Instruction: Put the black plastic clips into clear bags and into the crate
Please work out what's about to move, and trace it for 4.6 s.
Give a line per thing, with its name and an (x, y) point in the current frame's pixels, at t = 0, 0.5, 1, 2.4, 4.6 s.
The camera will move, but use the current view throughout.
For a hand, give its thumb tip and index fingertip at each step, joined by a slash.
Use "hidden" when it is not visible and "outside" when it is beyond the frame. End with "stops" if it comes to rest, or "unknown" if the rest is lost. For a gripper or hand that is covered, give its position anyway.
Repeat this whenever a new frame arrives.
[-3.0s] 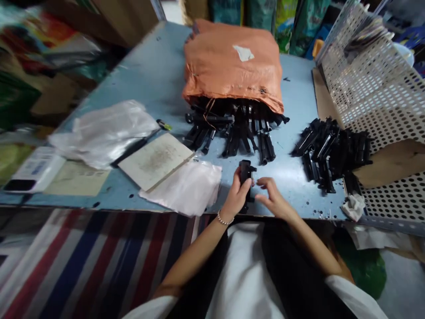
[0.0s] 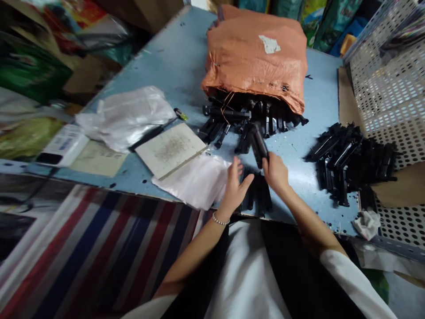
black plastic clip pair: hidden hidden hidden (253, 181) (240, 191)
black plastic clip pair: (258, 145) (249, 183) (229, 183) hidden (252, 189)
black plastic clip pair: (263, 195) (263, 195) (263, 195) hidden (284, 184)
left hand: (250, 174)/(242, 159) (254, 180)/(253, 169) (231, 177)/(230, 169) (257, 188)/(249, 164) unknown
right hand: (262, 158)/(263, 157) (256, 167)/(258, 170) (244, 157)/(248, 160) (261, 171)/(264, 182) (262, 193)/(265, 187)

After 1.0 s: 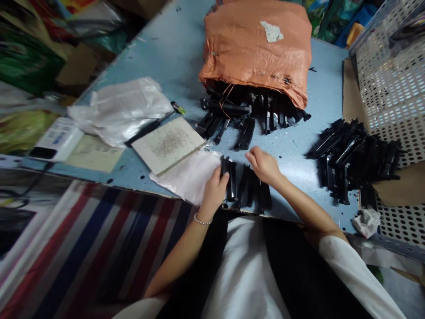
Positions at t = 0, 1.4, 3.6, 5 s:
black plastic clip pair: hidden (253, 178) (239, 188) (239, 188)
black plastic clip pair: (228, 180) hidden (251, 188) (251, 188)
black plastic clip pair: (264, 193) hidden (284, 181) (288, 180)
left hand: (230, 174)/(229, 166) (257, 186)/(249, 161) unknown
right hand: (244, 154)/(248, 156) (262, 169)/(264, 179) (262, 191)/(265, 184) (228, 197)/(217, 205)

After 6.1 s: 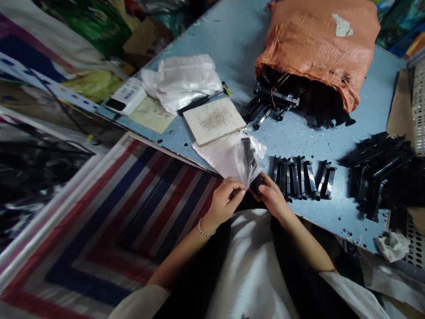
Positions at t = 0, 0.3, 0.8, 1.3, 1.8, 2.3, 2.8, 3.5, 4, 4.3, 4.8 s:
black plastic clip pair: (280, 176) (280, 176) (277, 177) (271, 173) (257, 174) (254, 174) (238, 169) hidden hidden hidden hidden
black plastic clip pair: (292, 178) (292, 178) (292, 178) (292, 178) (292, 178) (292, 178) (292, 178) (288, 179) (278, 174) (260, 175) (267, 176)
left hand: (241, 191)/(244, 187) (239, 198)/(241, 190) (211, 191)/(207, 194) (242, 166)/(242, 168) (229, 157)/(234, 155) (229, 155)/(236, 149) (248, 206)/(257, 192) (219, 178)/(220, 177) (242, 158)/(239, 160) (230, 161)/(239, 154) (236, 186)/(243, 168)
right hand: (260, 186)/(253, 176) (247, 207)/(246, 184) (278, 191)/(281, 178) (276, 187)/(275, 176) (263, 184)/(261, 185) (263, 186)/(258, 185) (251, 192)/(247, 189) (294, 190)/(294, 185) (280, 193)/(279, 189) (265, 189)/(261, 186) (271, 191)/(260, 186)

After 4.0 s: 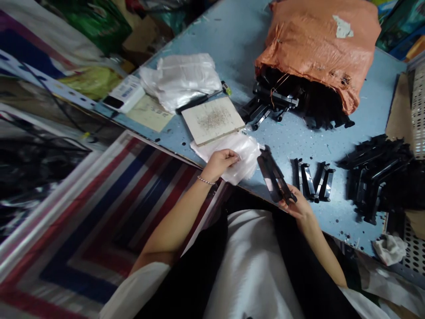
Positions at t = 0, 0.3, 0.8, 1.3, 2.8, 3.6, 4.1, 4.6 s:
black plastic clip pair: (275, 175) (257, 176) (264, 177) (231, 192) hidden hidden hidden hidden
black plastic clip pair: (303, 179) (303, 179) (303, 179) (303, 179) (265, 169) (258, 170) (196, 198) hidden
black plastic clip pair: (324, 182) (324, 182) (324, 182) (324, 182) (324, 182) (324, 182) (322, 182) (316, 180)
clear plastic bag: (238, 159) (239, 160) (240, 160) (227, 182) hidden hidden hidden hidden
clear plastic bag: hidden hidden hidden (238, 157) (235, 160) (255, 165) (193, 195) hidden
left hand: (240, 158)/(237, 160) (228, 161)/(237, 154) (233, 186)/(240, 168) (244, 210)/(250, 195) (228, 152)/(233, 151) (244, 194)/(263, 186) (209, 212)/(211, 207) (231, 186)/(228, 191)
right hand: (277, 195)/(276, 190) (263, 190)/(259, 187) (268, 192)/(257, 187) (243, 205)/(237, 205) (271, 183)/(269, 187) (260, 184)/(259, 186) (313, 185)/(319, 176) (314, 192)/(311, 190)

